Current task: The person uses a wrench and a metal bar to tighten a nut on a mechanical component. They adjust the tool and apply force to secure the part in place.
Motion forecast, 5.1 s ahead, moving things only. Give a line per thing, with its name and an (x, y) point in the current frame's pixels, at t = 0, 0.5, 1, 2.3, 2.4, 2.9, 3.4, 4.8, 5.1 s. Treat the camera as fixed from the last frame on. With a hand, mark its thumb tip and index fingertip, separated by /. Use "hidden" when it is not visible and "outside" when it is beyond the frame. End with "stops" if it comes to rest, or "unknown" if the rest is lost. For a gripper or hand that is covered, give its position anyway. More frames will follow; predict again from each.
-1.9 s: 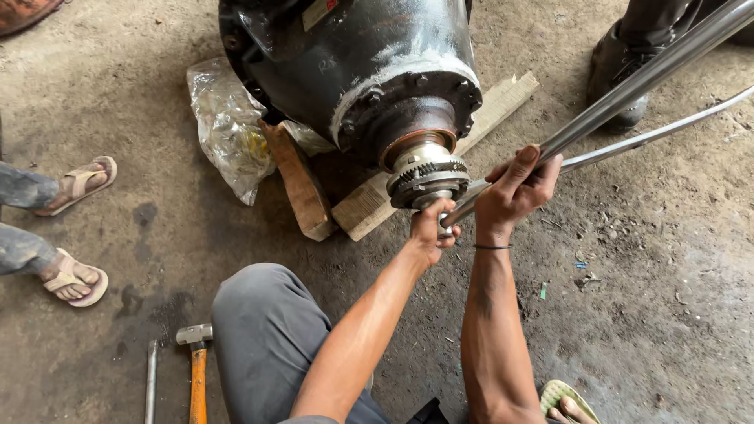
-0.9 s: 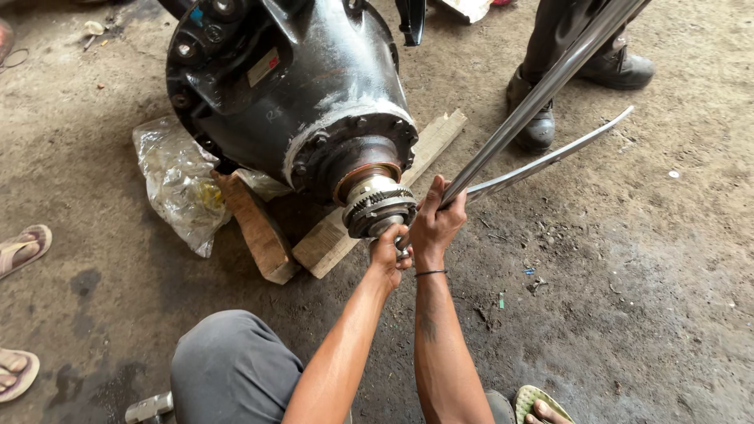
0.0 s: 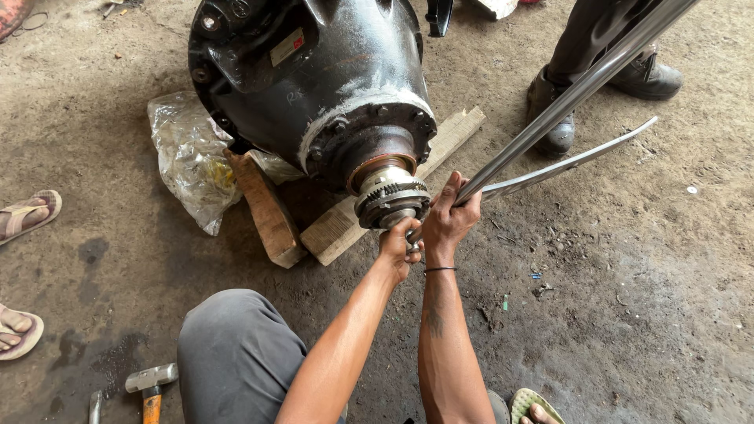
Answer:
long steel socket wrench: (533, 132) (531, 133) (517, 150) (520, 157) (521, 158) (529, 165) (523, 172) (515, 208) (511, 213)
right hand: (455, 176)/(448, 187) (455, 175)/(448, 187) (453, 177)/(455, 191) (464, 198)/(487, 189) (465, 200)/(487, 190) (473, 203)/(492, 195) (472, 202)/(489, 194) (483, 215)/(483, 216) (487, 217)/(481, 219)

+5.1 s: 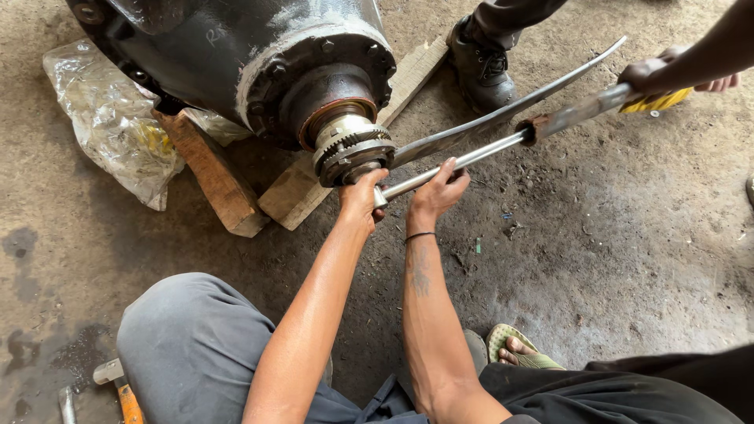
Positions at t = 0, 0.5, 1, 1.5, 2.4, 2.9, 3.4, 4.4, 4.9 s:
long steel socket wrench: (481, 154) (490, 144) (512, 135) (460, 80) (488, 90) (492, 84) (489, 98) stops
left hand: (387, 172)/(381, 178) (386, 169)/(379, 180) (395, 186)/(393, 195) (384, 174)/(388, 178) (383, 172)/(383, 179) (390, 172)/(391, 177) (390, 168)/(395, 170) stops
right hand: (456, 161)/(450, 164) (470, 146)/(453, 147) (493, 147)/(472, 148) (414, 136)/(405, 144) (445, 122)/(432, 130) (438, 127)/(426, 135) (410, 137)/(407, 151) stops

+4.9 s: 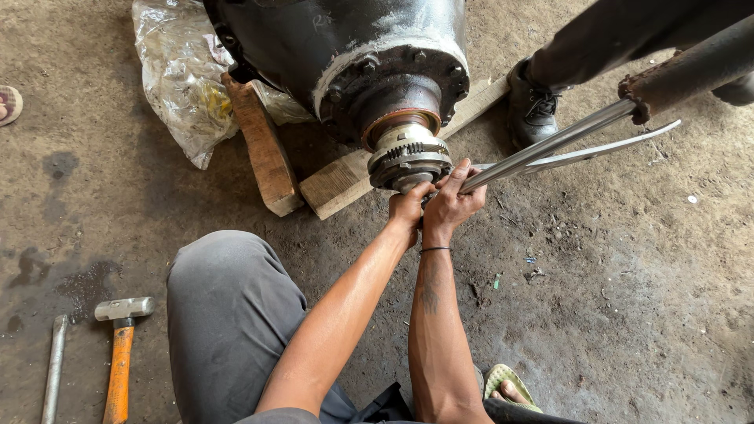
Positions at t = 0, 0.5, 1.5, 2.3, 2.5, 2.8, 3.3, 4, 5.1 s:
long steel socket wrench: (548, 146) (545, 148) (552, 161) (552, 168) (553, 175) (553, 174) (551, 176) (532, 193) (563, 196)
left hand: (431, 189)/(431, 187) (430, 188)/(430, 190) (434, 189)/(424, 191) (434, 191)/(421, 194) (435, 190)/(421, 194) (436, 189)/(422, 192) (435, 191)/(420, 192) (434, 189)/(421, 190) (434, 227)/(428, 235)
right hand: (465, 161)/(458, 172) (465, 162)/(456, 171) (477, 167)/(467, 173) (481, 170)/(474, 175) (483, 175)/(474, 178) (482, 175)/(472, 178) (481, 176)/(471, 179) (472, 184)/(463, 189) (534, 205)/(509, 205)

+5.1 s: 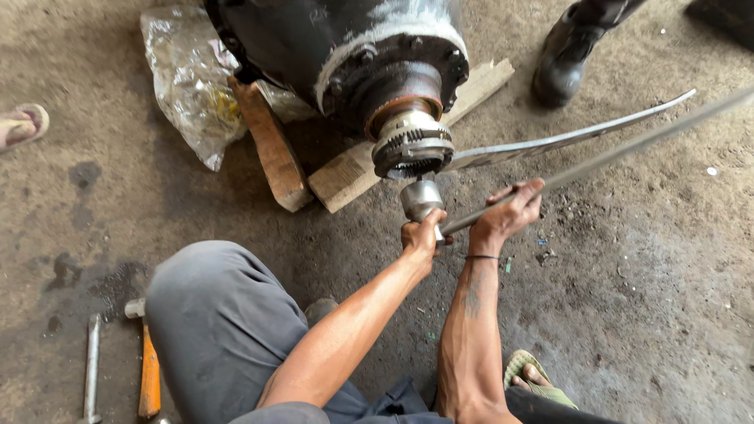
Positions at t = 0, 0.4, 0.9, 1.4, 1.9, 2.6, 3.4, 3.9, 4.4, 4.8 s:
long steel socket wrench: (571, 174) (536, 124) (536, 181) (489, 230) (453, 246) (464, 247) (478, 243) stops
left hand: (442, 214)/(438, 223) (435, 192)/(439, 199) (424, 232)/(422, 245) (384, 245)/(375, 259) (387, 266)/(378, 284) (391, 260)/(383, 280) stops
right hand: (542, 185)/(517, 187) (503, 148)/(486, 155) (518, 187)/(491, 196) (448, 185)/(454, 207) (375, 156)/(381, 156) (376, 154)/(375, 157) (411, 201)/(411, 198) (438, 185)/(437, 188) (393, 164)/(410, 160) (403, 160)/(402, 159)

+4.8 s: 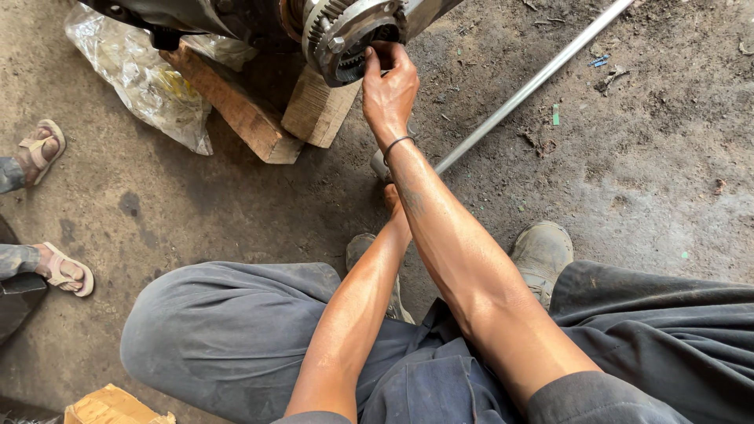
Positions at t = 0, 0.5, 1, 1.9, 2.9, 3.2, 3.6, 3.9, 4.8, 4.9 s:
long steel socket wrench: (514, 101) (518, 98) (515, 98) (503, 107) (479, 122) (478, 124) (483, 116) (487, 101) (508, 106) (509, 105)
left hand: (420, 164)/(420, 183) (420, 162)/(420, 181) (419, 163)/(419, 181) (413, 165)/(412, 183) (407, 162)/(410, 182) (408, 165)/(411, 179) (411, 162)/(412, 175) (428, 72)/(432, 74) (425, 152)/(424, 174) (426, 152)/(426, 175)
right hand: (370, 45)/(371, 44) (379, 45)/(378, 45) (374, 42)/(378, 37) (397, 70)/(408, 79) (331, 66)/(352, 25) (328, 73)/(346, 34) (373, 75)/(379, 76) (438, 66)/(463, 60) (437, 27)/(438, 28) (423, 22)/(431, 14)

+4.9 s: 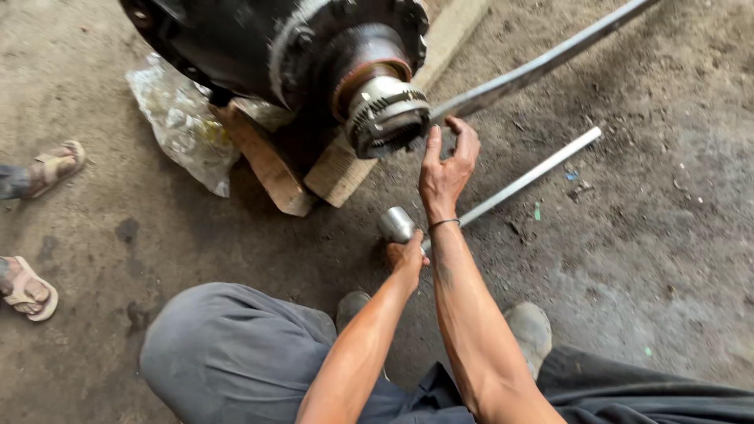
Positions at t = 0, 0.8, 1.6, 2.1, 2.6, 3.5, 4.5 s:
long steel socket wrench: (497, 198) (500, 201) (493, 204) (490, 191) (490, 87) (525, 36) outside
left hand: (422, 226)/(419, 247) (425, 228)/(424, 251) (421, 221)/(419, 250) (409, 209)/(413, 232) (410, 151)/(419, 161) (426, 138)/(428, 147) (424, 138)/(430, 140)
right hand: (440, 125)/(446, 120) (412, 59)/(408, 94) (506, 146)/(527, 155) (482, 174)/(473, 185) (509, 78)/(471, 105) (503, 56)/(475, 86) (452, 95)/(443, 127)

